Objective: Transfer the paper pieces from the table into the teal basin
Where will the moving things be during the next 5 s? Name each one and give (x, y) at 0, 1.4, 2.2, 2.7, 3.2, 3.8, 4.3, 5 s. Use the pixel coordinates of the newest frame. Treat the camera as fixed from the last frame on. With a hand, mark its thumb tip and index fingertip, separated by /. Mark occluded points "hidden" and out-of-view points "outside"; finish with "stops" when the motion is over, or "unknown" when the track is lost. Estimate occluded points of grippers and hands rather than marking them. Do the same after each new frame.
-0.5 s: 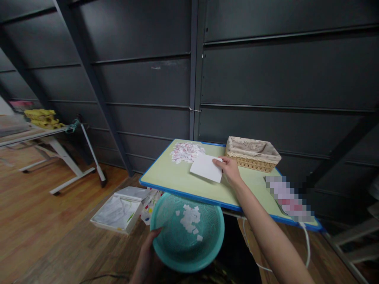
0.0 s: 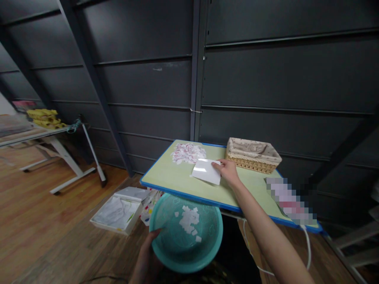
white plastic scraper: (207, 171) (198, 162) (208, 166) (206, 167) (204, 170) (208, 170) (208, 169) (205, 172)
small white paper piece: hidden (190, 177) (190, 177) (190, 179) (190, 181) (190, 182) (191, 179) (188, 188)
right hand: (213, 162)/(213, 165) (201, 156)/(200, 155) (212, 160)/(212, 161) (210, 160)/(210, 161) (208, 164)/(208, 164) (210, 164)/(211, 165) (211, 162)/(212, 164) (208, 166)/(208, 166)

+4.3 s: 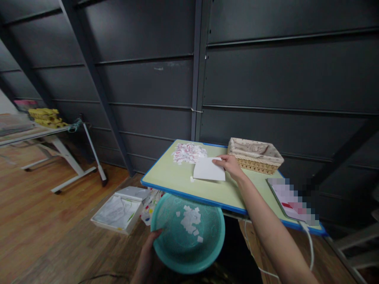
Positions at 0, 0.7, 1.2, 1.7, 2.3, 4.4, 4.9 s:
white plastic scraper: (209, 169) (207, 172) (205, 172) (209, 170) (202, 168) (202, 160) (201, 161)
small white paper piece: (192, 179) (189, 188) (187, 205) hidden hidden hidden hidden
right hand: (213, 162)/(213, 164) (210, 166)/(210, 167) (211, 166)/(210, 166) (212, 164)/(214, 166) (209, 161)/(207, 163) (208, 159)/(207, 156) (208, 159)/(207, 157)

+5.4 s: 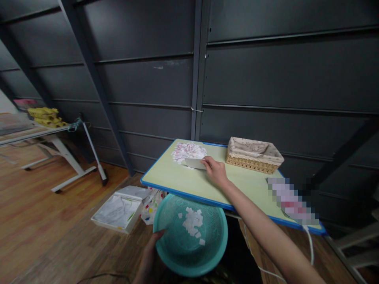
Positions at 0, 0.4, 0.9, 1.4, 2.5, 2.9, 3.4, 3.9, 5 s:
white plastic scraper: (196, 163) (199, 162) (198, 163) (198, 164) (200, 164) (199, 164) (199, 168) (206, 165) (212, 163)
small white paper piece: (192, 167) (193, 167) (192, 169) (193, 168) (193, 170) (193, 171) hidden hidden (200, 174)
right hand: (204, 162)/(202, 160) (206, 160)/(205, 159) (206, 161)/(205, 160) (206, 162)/(204, 160) (208, 161)/(207, 160) (208, 161)/(206, 159) (208, 161)/(206, 160) (215, 156)/(213, 156) (220, 154)/(219, 156)

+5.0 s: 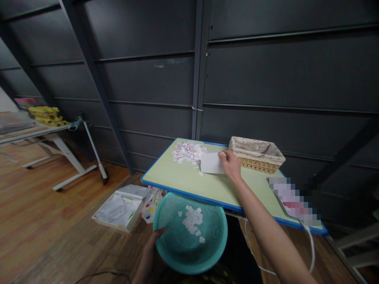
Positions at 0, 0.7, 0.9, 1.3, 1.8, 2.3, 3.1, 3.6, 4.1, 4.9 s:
white plastic scraper: (213, 163) (202, 178) (209, 159) (207, 159) (208, 159) (207, 160) (200, 165) (199, 178) (210, 159) (220, 159)
small white paper piece: (201, 174) (191, 197) hidden hidden hidden hidden hidden hidden hidden hidden
small white paper piece: hidden hidden hidden (198, 167) (198, 167) (195, 167) (188, 174) (187, 194) hidden hidden
left hand: (166, 226)/(172, 218) (170, 228)/(168, 211) (169, 228)/(166, 212) (168, 226)/(170, 216) (168, 225)/(168, 214) (166, 225)/(168, 215) (166, 226)/(171, 218) (165, 226)/(165, 218) stops
right hand: (221, 153)/(219, 155) (205, 165)/(205, 167) (216, 152)/(216, 154) (215, 154)/(213, 154) (217, 154)/(215, 154) (216, 154)/(215, 154) (208, 158)/(206, 158) (203, 164)/(202, 166) (218, 151)/(218, 154) (230, 151)/(229, 153)

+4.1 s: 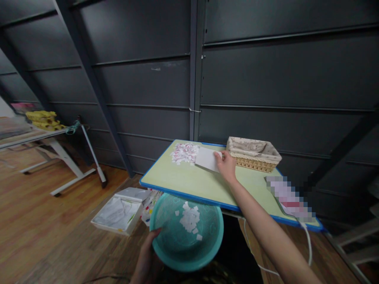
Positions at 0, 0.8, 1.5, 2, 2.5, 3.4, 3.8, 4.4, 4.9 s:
white plastic scraper: (208, 159) (218, 159) (204, 160) (207, 162) (208, 161) (204, 161) (204, 162) (208, 162) (207, 163)
right hand: (216, 152)/(216, 154) (228, 151)/(227, 153) (210, 155)/(209, 155) (214, 154)/(213, 155) (215, 153)/(215, 155) (210, 156)/(209, 156) (211, 157)/(209, 156) (216, 155)/(214, 156) (214, 156)/(213, 157)

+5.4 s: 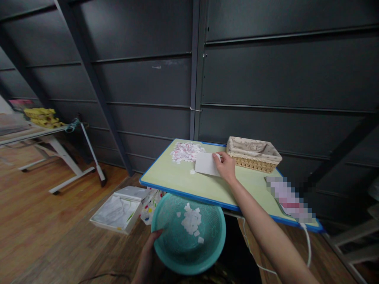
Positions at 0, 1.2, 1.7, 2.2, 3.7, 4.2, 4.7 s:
white plastic scraper: (208, 164) (207, 163) (207, 163) (210, 171) (204, 174) (206, 162) (201, 158)
small white paper piece: (192, 171) hidden (195, 171) (192, 185) (189, 189) hidden hidden
left hand: (165, 227)/(168, 222) (167, 233)/(168, 218) (166, 226)/(172, 218) (167, 226)/(171, 215) (168, 227)/(167, 219) (168, 228)/(164, 216) (166, 230)/(160, 217)
right hand: (215, 154)/(214, 157) (215, 157)/(214, 157) (213, 158)/(212, 159) (217, 163)/(217, 165) (207, 162)/(206, 164) (214, 155)/(213, 156) (207, 157)/(206, 153)

